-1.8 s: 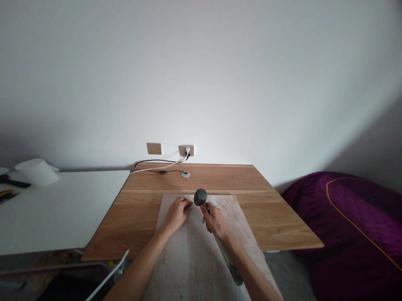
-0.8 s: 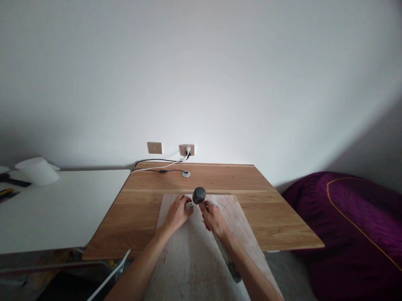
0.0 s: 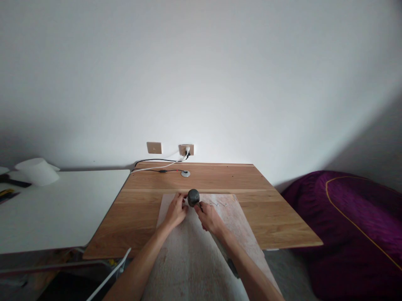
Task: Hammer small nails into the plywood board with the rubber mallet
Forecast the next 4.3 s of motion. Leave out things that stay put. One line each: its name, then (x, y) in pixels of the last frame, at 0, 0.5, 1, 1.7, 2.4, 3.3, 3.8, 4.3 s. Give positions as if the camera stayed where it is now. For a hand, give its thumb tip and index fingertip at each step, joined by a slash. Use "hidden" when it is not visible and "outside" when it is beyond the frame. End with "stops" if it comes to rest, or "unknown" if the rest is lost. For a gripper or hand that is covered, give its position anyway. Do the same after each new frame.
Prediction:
rubber mallet: (205, 221) (209, 220) (208, 220) (207, 221) (230, 235) stops
small nail: hidden hidden hidden hidden (211, 221) (185, 203) stops
left hand: (183, 207)/(189, 198) (190, 204)/(193, 206) (190, 205)/(191, 205) (190, 207)/(191, 202) (205, 223)/(209, 226) (183, 205)/(186, 204) stops
right hand: (195, 205)/(197, 213) (200, 203)/(200, 211) (199, 203)/(199, 211) (197, 205)/(197, 212) (221, 221)/(223, 231) stops

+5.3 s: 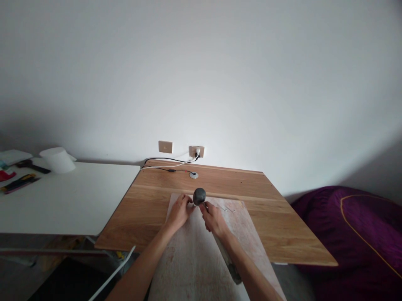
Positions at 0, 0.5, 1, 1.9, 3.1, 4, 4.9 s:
rubber mallet: (210, 222) (213, 221) (208, 223) (208, 222) (243, 243) stops
small nail: hidden hidden hidden hidden (221, 231) (186, 201) (188, 203)
left hand: (191, 206)/(192, 204) (193, 205)/(194, 204) (193, 208)/(193, 199) (192, 208)/(193, 198) (218, 234)/(219, 237) (185, 203)/(187, 203) (187, 204)/(189, 206)
right hand: (201, 204)/(201, 212) (204, 204)/(204, 211) (199, 206)/(200, 214) (197, 206)/(199, 214) (231, 223)/(233, 235) stops

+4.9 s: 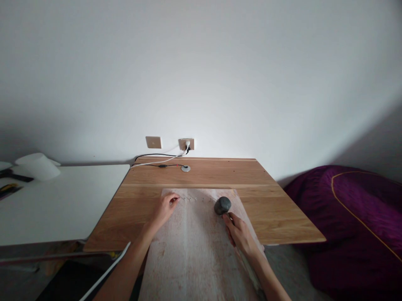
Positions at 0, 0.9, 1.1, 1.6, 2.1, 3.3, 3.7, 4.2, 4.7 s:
rubber mallet: (234, 232) (234, 233) (234, 234) (234, 233) (195, 213) (193, 214) (214, 224) (216, 238) (277, 217)
left hand: (178, 199)/(180, 201) (178, 199)/(180, 201) (179, 200)/(181, 200) (178, 199)/(178, 202) (180, 202)/(176, 194) (181, 203)/(178, 190) (179, 201)/(179, 193) (177, 199)/(178, 194) (167, 214)/(169, 207)
right hand: (223, 214)/(225, 224) (223, 214)/(225, 224) (223, 213)/(225, 224) (222, 214)/(225, 224) (184, 198)/(186, 206) (181, 200)/(183, 207) (210, 209)/(215, 209) (215, 227)/(213, 230) (248, 239)/(244, 234)

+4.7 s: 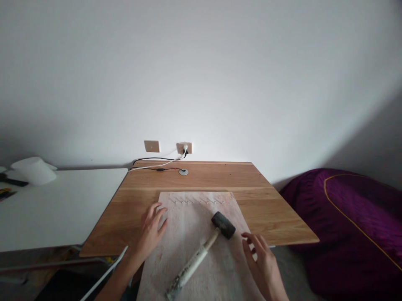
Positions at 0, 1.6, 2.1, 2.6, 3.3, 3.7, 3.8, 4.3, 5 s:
plywood board: (200, 243) (256, 221) (260, 215) stops
left hand: (165, 218)/(167, 210) (228, 248)/(230, 239) (235, 239)/(236, 230) (183, 201)/(181, 201) (178, 198)/(181, 201) (171, 195)/(182, 200) (173, 196)/(182, 201) (181, 201)/(183, 202) (181, 200)/(182, 201)
right hand: (244, 241)/(240, 236) (304, 232)/(299, 228) (310, 221)/(305, 221) (199, 209)/(195, 209) (196, 210)/(193, 214) (255, 212)/(252, 210) (279, 215)/(278, 212) (302, 222)/(308, 221) (308, 220)/(306, 221)

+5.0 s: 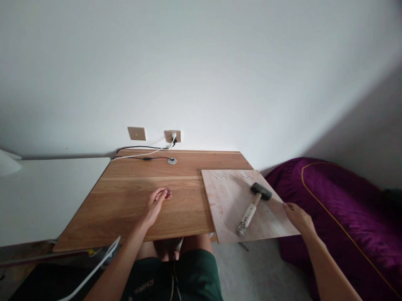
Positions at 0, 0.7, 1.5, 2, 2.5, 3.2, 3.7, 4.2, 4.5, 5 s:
plywood board: (245, 201) (242, 201) (195, 215) (174, 225) stops
left hand: (168, 190)/(169, 191) (168, 190)/(169, 191) (160, 186)/(157, 179) (156, 188)/(154, 180) (151, 194)/(154, 192) (150, 192)/(154, 193) (152, 191)/(153, 194) (153, 191)/(153, 192) (150, 193)/(156, 192) (160, 195)/(158, 197)
right hand: (285, 203)/(283, 204) (280, 205)/(280, 207) (238, 214)/(244, 207) (223, 231)/(226, 219) (201, 182)/(201, 183) (198, 185)/(199, 188) (198, 186)/(196, 186) stops

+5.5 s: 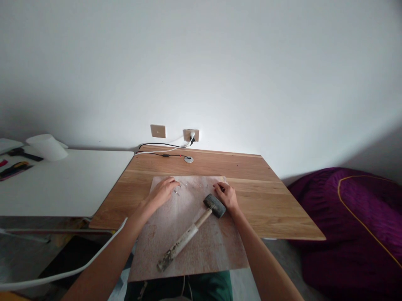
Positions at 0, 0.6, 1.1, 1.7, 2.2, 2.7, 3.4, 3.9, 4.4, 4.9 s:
left hand: (172, 187)/(181, 188) (184, 191)/(182, 191) (179, 186)/(183, 190) (186, 188)/(183, 188) (186, 186)/(186, 188) (187, 186)/(186, 188) (192, 187)/(195, 188) (194, 185)/(193, 186) stops

